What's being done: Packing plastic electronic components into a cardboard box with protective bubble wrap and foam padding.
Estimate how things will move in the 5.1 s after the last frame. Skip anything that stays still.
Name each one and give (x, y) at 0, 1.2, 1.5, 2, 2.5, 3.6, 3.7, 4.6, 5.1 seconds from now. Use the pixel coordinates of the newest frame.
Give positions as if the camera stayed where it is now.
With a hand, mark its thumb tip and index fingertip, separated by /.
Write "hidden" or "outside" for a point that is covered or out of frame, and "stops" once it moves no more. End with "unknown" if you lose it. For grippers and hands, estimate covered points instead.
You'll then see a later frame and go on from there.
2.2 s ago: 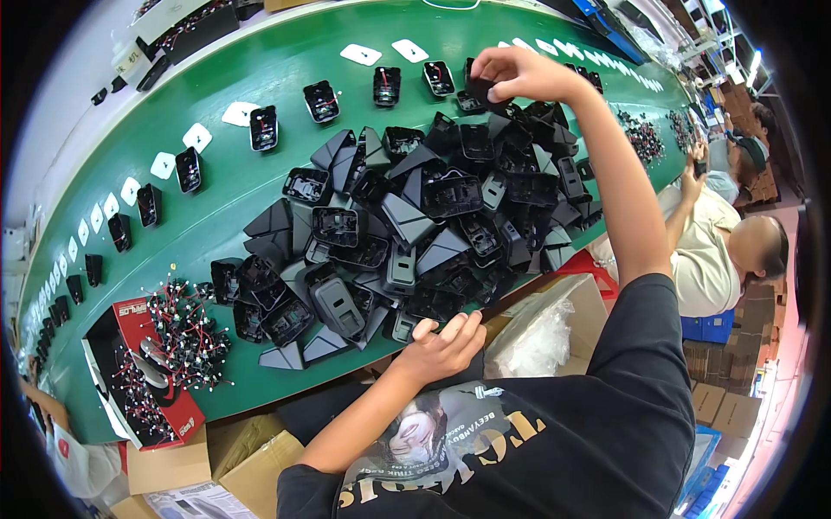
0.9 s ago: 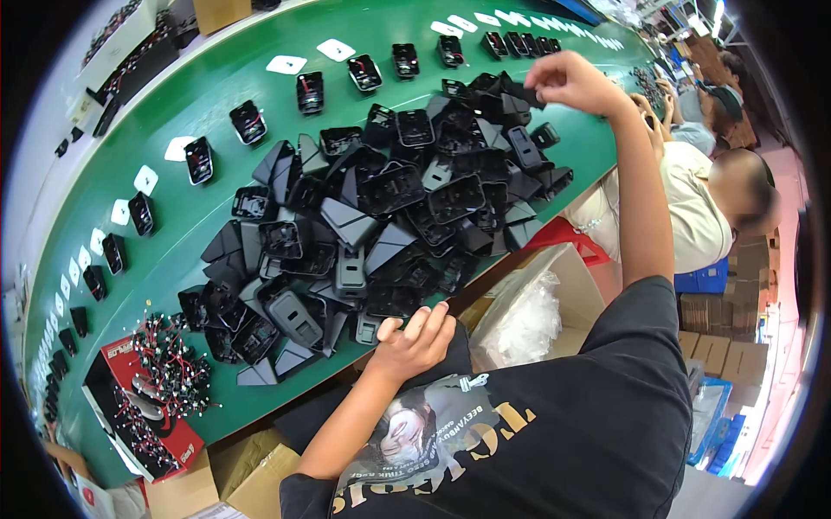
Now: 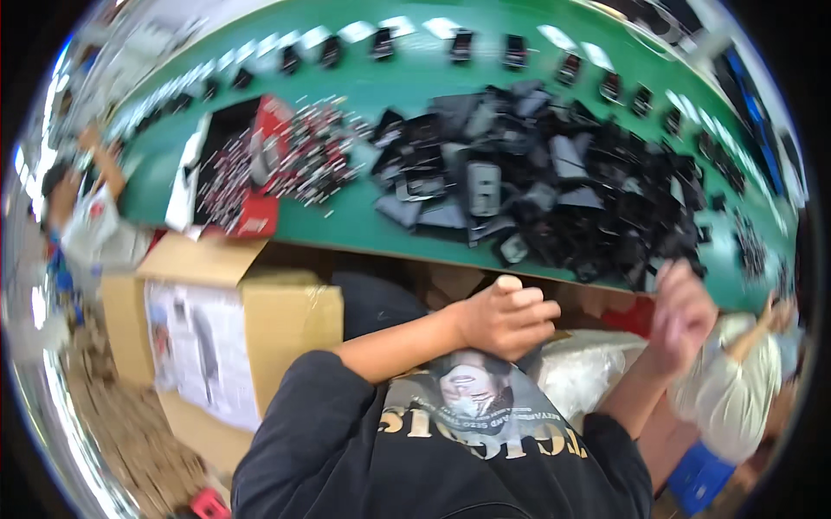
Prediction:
newspaper sheet: (201, 350) (214, 339) (184, 340) (159, 351) (214, 503) (326, 422) (320, 428) (359, 438) (359, 438)
bunch of clear plastic bags: hidden hidden hidden hidden hidden hidden hidden (292, 384) (271, 391)
left hand: (537, 313)/(545, 312) (230, 350)/(218, 346) (196, 349)/(171, 347) (151, 385)/(122, 385) outside (349, 406)/(347, 410) (339, 414)/(339, 418) (281, 487)/(276, 485) (280, 406)/(263, 391)
right hand: (661, 323)/(669, 323) (194, 283)/(177, 255) (150, 293)/(135, 277) (154, 219)/(140, 210) (138, 359)/(120, 350) (350, 418)/(354, 417) (358, 423)/(361, 422) (282, 358)/(282, 357) (268, 376)/(265, 376)

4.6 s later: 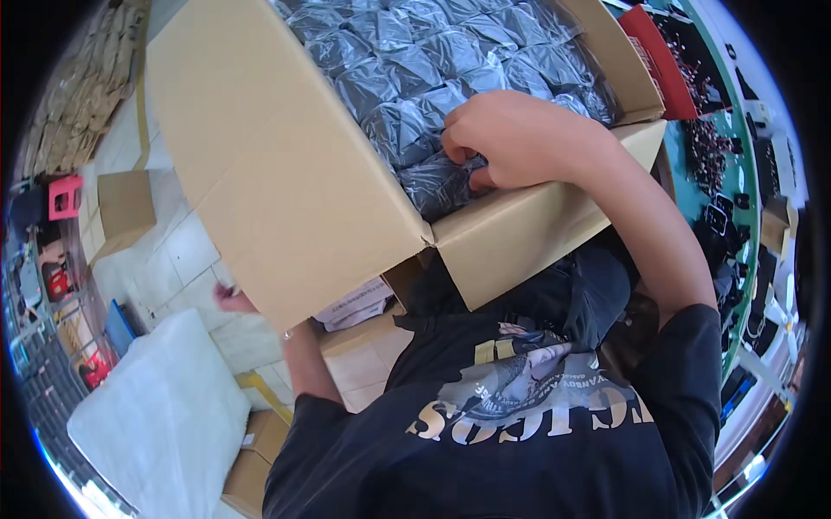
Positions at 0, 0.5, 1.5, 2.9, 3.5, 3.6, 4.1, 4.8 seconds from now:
bunch of clear plastic bags: (435, 186) (447, 169) (453, 187) (478, 163) (523, 176) (521, 159) (483, 145) (492, 131)
left hand: (201, 302)/(190, 290) (443, 204)/(435, 156) (441, 162)/(442, 163) (489, 168)/(479, 138) (500, 181)/(508, 171) (497, 170)/(508, 157) (453, 146)/(471, 139) (503, 112)/(497, 88)
right hand: (483, 152)/(480, 151) (463, 149)/(461, 144) (495, 162)/(478, 146) (509, 144)/(495, 137) (576, 139)/(573, 139) (563, 136)/(562, 134) (549, 134)/(549, 126) (539, 118)/(539, 106)

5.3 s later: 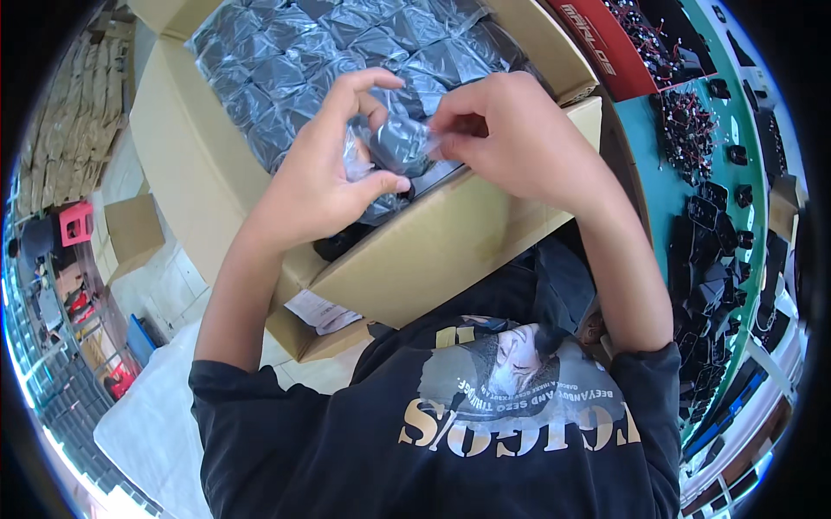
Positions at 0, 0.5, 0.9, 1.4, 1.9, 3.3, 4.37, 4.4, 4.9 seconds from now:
bunch of clear plastic bags: (387, 156) (407, 155) (418, 155) (385, 164) (376, 144) (368, 202) (395, 150) (394, 144) (384, 162)
clear plastic bag: hidden (477, 118) (474, 128) (465, 135) (475, 80) (437, 72) (510, 82) (507, 81) (433, 131)
left hand: (400, 169)/(402, 138) (390, 134)/(402, 122) (386, 125)/(389, 117) (379, 122)/(375, 118) (359, 110)/(375, 104) (410, 175)/(414, 169) (376, 110)/(392, 106) (371, 109)/(389, 105) (362, 123)/(362, 96)
right hand: (456, 148)/(447, 135) (510, 107)/(496, 91) (503, 125)/(482, 103) (486, 124)/(473, 116) (494, 60)/(483, 68) (446, 37)/(425, 39) (508, 43)/(481, 45) (511, 39)/(483, 42) (433, 93)/(433, 94)

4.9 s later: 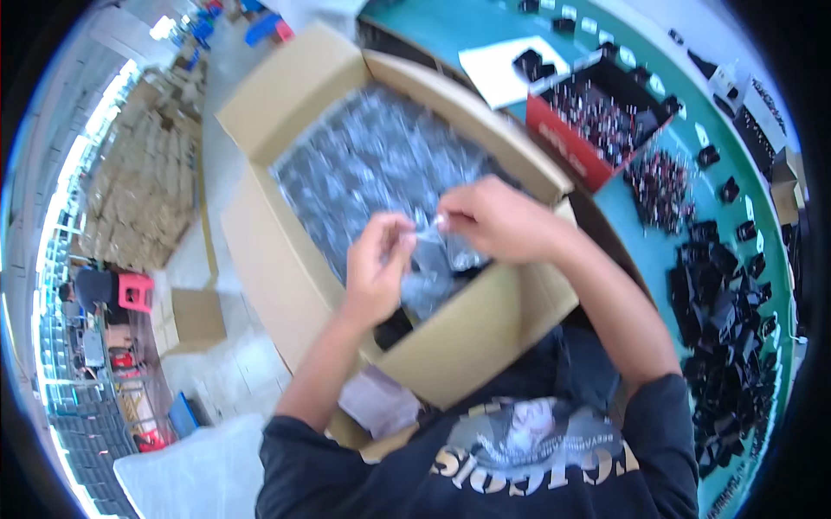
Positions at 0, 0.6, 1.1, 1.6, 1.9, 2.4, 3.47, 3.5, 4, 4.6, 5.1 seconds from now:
bunch of clear plastic bags: (426, 272) (423, 247) (445, 280) (452, 258) (426, 217) (623, 426) (553, 458) (550, 457) hidden hidden hidden
clear plastic bag: hidden (515, 202) (526, 202) (520, 197) (481, 186) hidden hidden hidden hidden hidden hidden
left hand: (409, 245)/(408, 225) (431, 213)/(426, 217) (450, 231)/(447, 232) (438, 212)/(448, 211) (402, 166)/(413, 156) (641, 402)/(654, 393) (539, 467)/(560, 465) (538, 470)/(557, 468) (541, 447)/(556, 426) (474, 268)/(471, 248) (467, 184)/(478, 167)
right hand: (454, 219)/(454, 220) (517, 181)/(510, 174) (527, 181)/(518, 183) (526, 167)/(511, 174) (491, 166)/(476, 159) (636, 415)/(645, 394) (559, 435)/(570, 445) (557, 431)/(568, 443) (566, 485)/(568, 484) (646, 399)/(645, 389) (489, 246)/(488, 232)

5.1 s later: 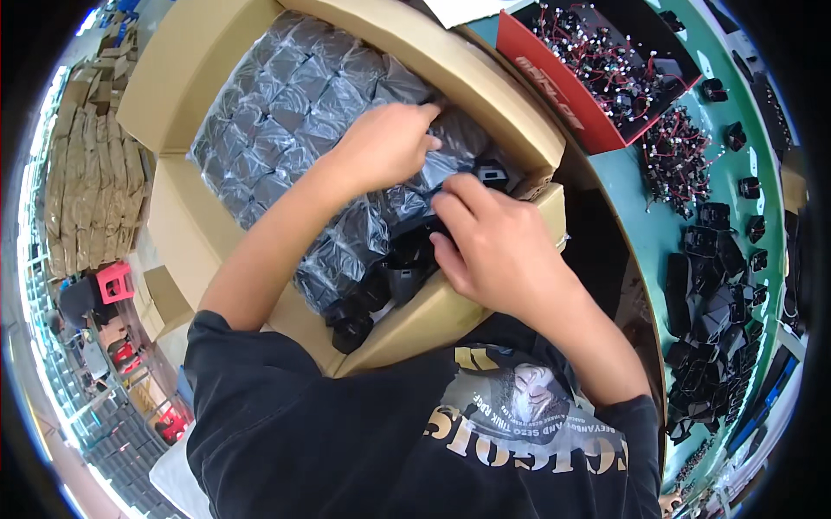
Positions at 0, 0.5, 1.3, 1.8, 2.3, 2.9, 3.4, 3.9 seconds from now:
bunch of clear plastic bags: (448, 132) (435, 117) (392, 84) (369, 184) (382, 201) (303, 234) (338, 266) (291, 271)
bunch of clear plastic bags: hidden hidden (418, 168) (421, 172) (422, 180) (386, 144) (382, 226) (371, 218)
left hand: (423, 133)/(438, 108) (412, 86)/(415, 78) (382, 40)/(380, 31) (365, 184)/(368, 178) (385, 188)/(382, 183) (288, 193)/(289, 180) (332, 257)/(334, 251) (287, 238)/(289, 230)
right hand: (449, 230)/(448, 213) (449, 230)/(447, 210) (457, 165)/(453, 153) (432, 141)/(444, 138) (432, 149)/(430, 148) (394, 145)/(385, 137) (385, 202)/(386, 198) (344, 207)/(335, 204)

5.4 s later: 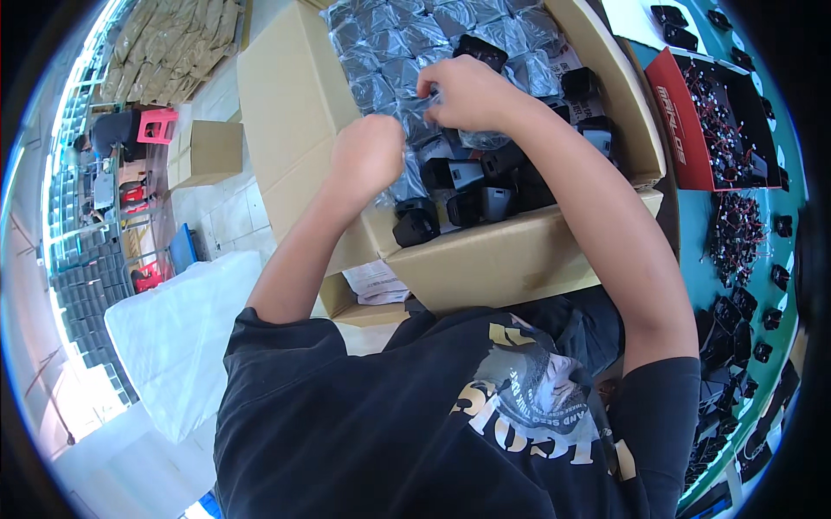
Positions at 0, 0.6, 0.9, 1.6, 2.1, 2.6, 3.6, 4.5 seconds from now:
bunch of clear plastic bags: (400, 175) (371, 144) (389, 142) (398, 136) (432, 119) (459, 120) (460, 114) (466, 73)
bunch of clear plastic bags: (474, 134) (448, 121) (453, 114) (551, 86) (536, 72) (548, 72) (525, 65) (554, 54)
left hand: (385, 156)/(390, 155) (378, 112)/(375, 110) (385, 115)/(379, 112) (397, 99)/(403, 92) (468, 86)/(461, 77) (488, 92)/(479, 87) (490, 80)/(485, 75) (461, 48)/(466, 45)
right hand: (430, 102)/(433, 97) (427, 87)/(423, 82) (425, 78)/(423, 72) (539, 59)/(544, 57) (532, 34)/(533, 43) (522, 33)/(519, 28) (505, 27)/(504, 27) (546, 27)/(542, 19)

